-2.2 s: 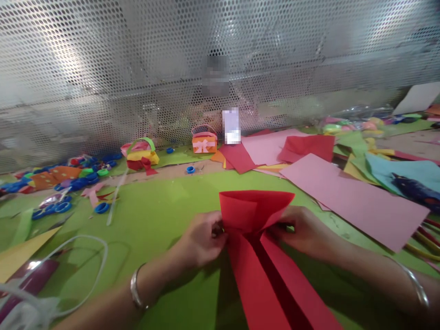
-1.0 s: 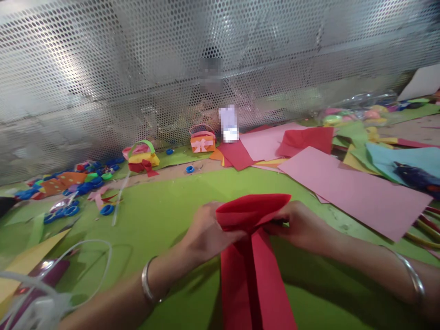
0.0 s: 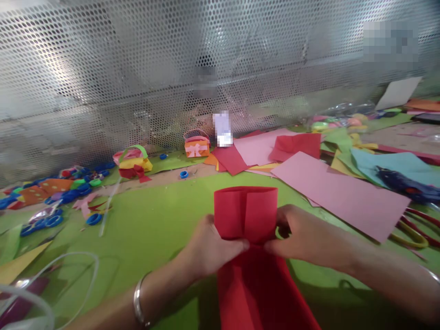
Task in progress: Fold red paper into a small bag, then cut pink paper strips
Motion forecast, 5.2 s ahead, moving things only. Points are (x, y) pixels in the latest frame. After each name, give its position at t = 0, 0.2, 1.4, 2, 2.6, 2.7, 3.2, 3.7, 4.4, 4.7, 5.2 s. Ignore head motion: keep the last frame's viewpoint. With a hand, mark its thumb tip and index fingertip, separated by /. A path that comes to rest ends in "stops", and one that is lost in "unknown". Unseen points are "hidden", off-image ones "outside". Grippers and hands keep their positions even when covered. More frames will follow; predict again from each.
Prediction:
red folded paper: (253, 255) (252, 257) (252, 264) (253, 264) (259, 264) (262, 264) (271, 289) (282, 303) (288, 313) (287, 316) (285, 322)
left hand: (250, 242)/(253, 236) (251, 245)/(253, 234) (255, 247)/(250, 233) (243, 256)/(251, 241) unknown
right hand: (268, 245)/(260, 245) (266, 249)/(252, 244) (260, 244)/(253, 240) (260, 245)/(253, 243) (258, 249)/(253, 247) (258, 249)/(246, 240) (270, 265)/(277, 261) (272, 271)/(254, 274) (287, 260)/(289, 274) (287, 265)/(292, 282) (296, 281)/(281, 281)

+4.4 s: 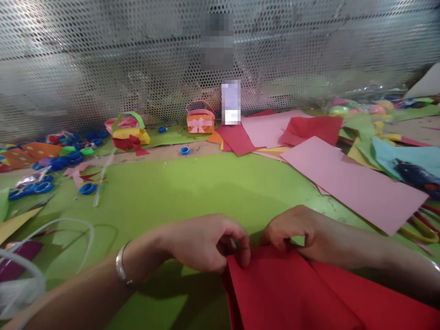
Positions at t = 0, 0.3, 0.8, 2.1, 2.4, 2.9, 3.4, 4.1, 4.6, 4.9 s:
red folded paper: (289, 293) (289, 296) (284, 300) (289, 305) (287, 307) (290, 298) (301, 300) (279, 327) (277, 319) (286, 307)
left hand: (218, 267)/(243, 275) (248, 280)/(245, 280) (262, 294)/(258, 281) (275, 268)/(260, 265) (267, 251)/(258, 262) (257, 260)/(249, 264) (257, 259)/(252, 264) (244, 234)/(245, 251) (241, 225)/(245, 244) (239, 222)/(243, 238)
right hand: (290, 243)/(293, 257) (290, 248)/(295, 265) (296, 263)/(282, 262) (290, 240)/(290, 253) (291, 244)/(295, 261) (308, 249)/(299, 265) (310, 250)/(302, 265) (287, 234)/(299, 253) (288, 237)/(294, 258) (284, 223)/(287, 237)

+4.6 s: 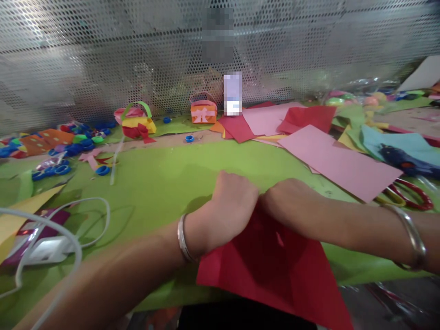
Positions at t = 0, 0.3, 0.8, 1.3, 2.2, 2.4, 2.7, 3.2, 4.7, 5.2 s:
red folded paper: (268, 261) (276, 254) (272, 234) (221, 229) (232, 181) (232, 183) (235, 182) (234, 180) (230, 182) (237, 182)
left hand: (240, 194)/(244, 210) (238, 192)/(241, 206) (243, 186)/(248, 191) (261, 190)/(258, 215) (220, 213)/(223, 226) (225, 216)/(225, 224) (223, 213)/(224, 225) (220, 214)/(220, 220) unknown
right hand: (280, 205)/(284, 219) (277, 194)/(279, 206) unknown

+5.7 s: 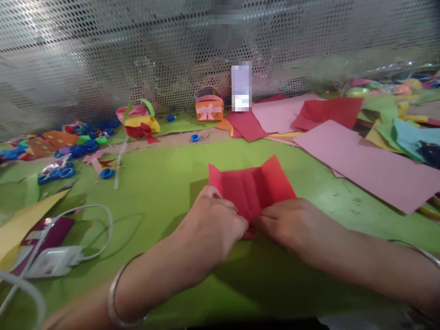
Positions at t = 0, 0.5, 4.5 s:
dark blue glue gun: outside outside (315, 119)
left hand: (241, 227)/(233, 240) (236, 218)/(232, 228) (251, 219)/(251, 216)
right hand: (268, 225)/(267, 239) (279, 206)/(277, 224) (304, 136)/(281, 142)

